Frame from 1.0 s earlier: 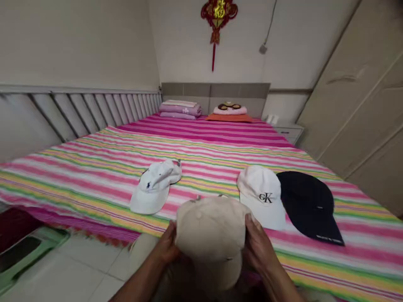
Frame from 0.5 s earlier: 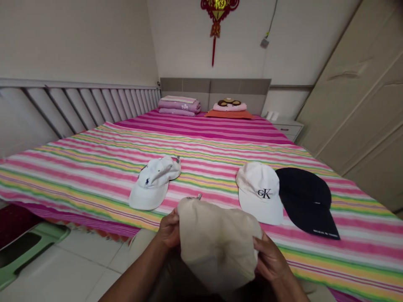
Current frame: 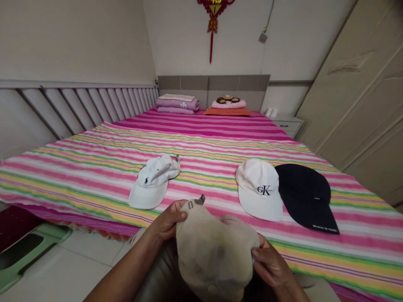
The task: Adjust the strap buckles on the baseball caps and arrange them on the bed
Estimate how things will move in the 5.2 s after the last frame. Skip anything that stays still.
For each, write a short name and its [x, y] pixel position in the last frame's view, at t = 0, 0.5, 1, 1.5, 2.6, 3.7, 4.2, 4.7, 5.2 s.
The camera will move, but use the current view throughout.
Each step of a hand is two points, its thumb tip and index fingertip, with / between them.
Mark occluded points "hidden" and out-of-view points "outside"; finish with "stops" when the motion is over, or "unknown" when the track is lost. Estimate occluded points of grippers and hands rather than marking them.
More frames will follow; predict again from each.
beige baseball cap: [215, 251] [219, 263] [224, 271] [226, 272] [225, 270] stops
left hand: [186, 217]/[194, 212] [205, 212]/[207, 212] [217, 226]/[214, 214] [216, 226]/[217, 215] [218, 227]/[220, 215] [223, 231]/[226, 216] [223, 232]/[225, 220] [220, 228]/[220, 216] [218, 223]/[217, 223]
right hand: [255, 251]/[238, 234] [260, 235]/[248, 234] [256, 218]/[246, 224] [246, 219]/[249, 227] [232, 221]/[234, 229] [228, 221]/[233, 229] [228, 223]/[233, 229] [224, 235]/[225, 215] [225, 233]/[219, 220]

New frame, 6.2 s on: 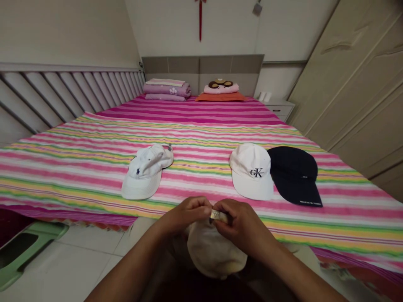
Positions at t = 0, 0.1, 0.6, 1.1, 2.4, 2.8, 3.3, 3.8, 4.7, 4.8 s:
beige baseball cap: [217, 247] [216, 248] [211, 240] [230, 259] [231, 256] [232, 258] [231, 259] stops
left hand: [212, 212]/[211, 212] [216, 214]/[213, 215] [197, 189]/[192, 195] [216, 201]/[209, 208] [221, 214]/[218, 203] [224, 215]/[221, 204] [225, 219]/[222, 206] [225, 221]/[224, 208] stops
right hand: [218, 220]/[215, 220] [216, 221]/[214, 218] [235, 211]/[232, 219] [246, 216]/[245, 225] [233, 203]/[239, 213] [233, 203]/[243, 215] [232, 206]/[235, 213] [230, 210]/[235, 215] [229, 210]/[233, 215] [227, 213]/[229, 208]

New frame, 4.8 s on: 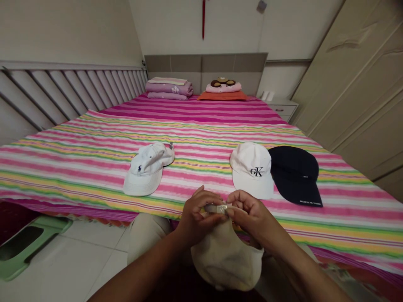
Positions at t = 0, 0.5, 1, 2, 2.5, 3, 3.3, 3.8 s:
beige baseball cap: [226, 254] [225, 251] [225, 253] [226, 251] [227, 252] [226, 251] [225, 246] [225, 237]
left hand: [226, 217]/[223, 206] [219, 205]/[216, 206] [219, 212]/[215, 213] [220, 213]/[218, 216] [221, 212]/[218, 216] [221, 213]/[218, 217] [215, 205]/[213, 209] [203, 182]/[204, 192]
right hand: [225, 209]/[227, 205] [229, 217]/[222, 206] [229, 220]/[224, 217] [235, 211]/[235, 223] [229, 211]/[235, 220] [228, 208]/[233, 216] [236, 202]/[233, 216] [255, 205]/[238, 201]

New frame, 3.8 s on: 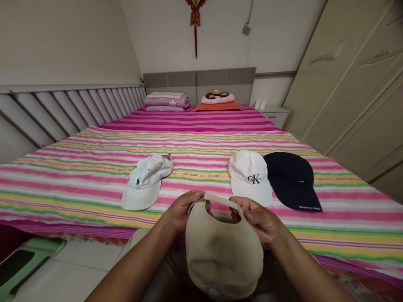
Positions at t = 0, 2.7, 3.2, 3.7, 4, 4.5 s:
beige baseball cap: [224, 249] [224, 215] [221, 216] [202, 211] [202, 211] [199, 215]
left hand: [201, 193]/[202, 203] [200, 208]/[205, 205] [198, 206]/[203, 204] [186, 209]/[193, 210] [184, 206]/[194, 204] [174, 203]/[190, 197]

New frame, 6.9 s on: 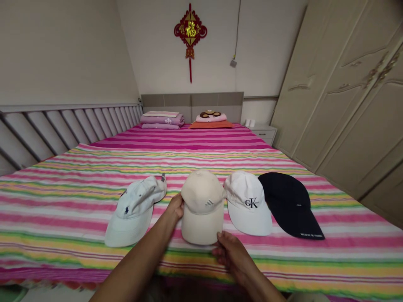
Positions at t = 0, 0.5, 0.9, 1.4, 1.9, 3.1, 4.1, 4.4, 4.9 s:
beige baseball cap: [203, 206] [208, 193] [208, 198] [203, 204] stops
white cap with small polo logo: [134, 210] [134, 210] [134, 210] [134, 210] [134, 210] [131, 210] [178, 235] [189, 264] [200, 263]
left hand: [190, 192]/[192, 191] [196, 193]/[194, 191] [195, 195]/[194, 194] [190, 208]/[187, 202] [132, 246]/[132, 246] [111, 242]/[107, 247] [173, 294]/[175, 268] [161, 277]/[172, 269] [166, 251]/[165, 244]
right hand: [216, 228]/[217, 233] [219, 214]/[222, 216] [217, 220]/[223, 221] [221, 226]/[227, 220] [217, 236]/[217, 235] [216, 239]/[216, 238] [196, 219]/[187, 212] [200, 234]/[193, 227] [230, 243]/[218, 241]

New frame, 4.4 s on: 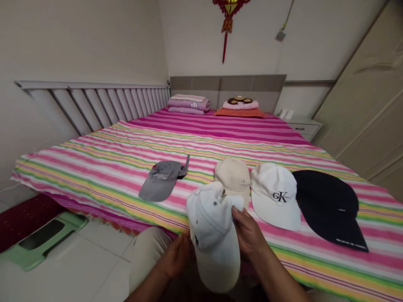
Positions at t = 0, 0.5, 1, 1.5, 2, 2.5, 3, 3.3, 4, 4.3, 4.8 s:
white cap with small polo logo: [213, 231] [224, 233] [231, 245] [232, 259] [232, 271] [239, 283] [241, 283] [241, 282] [238, 282] [237, 285] [237, 286]
left hand: [188, 234]/[196, 232] [194, 216]/[192, 211] [188, 229]/[194, 219] [191, 218]/[199, 212] [204, 225]/[208, 221] [221, 227]/[222, 221] [222, 225]/[224, 218] [230, 230]/[232, 214] [224, 221]/[231, 211] [222, 219]/[231, 215] [224, 227]/[233, 221]
right hand: [231, 208]/[221, 201] [258, 222]/[244, 219] [270, 241]/[267, 236] [274, 253]/[265, 233] [279, 263]/[263, 244] [297, 277]/[290, 268] [308, 264]/[294, 260] [305, 248]/[295, 244] [289, 240]/[283, 242] [279, 240]/[274, 251] [254, 230]/[260, 244]

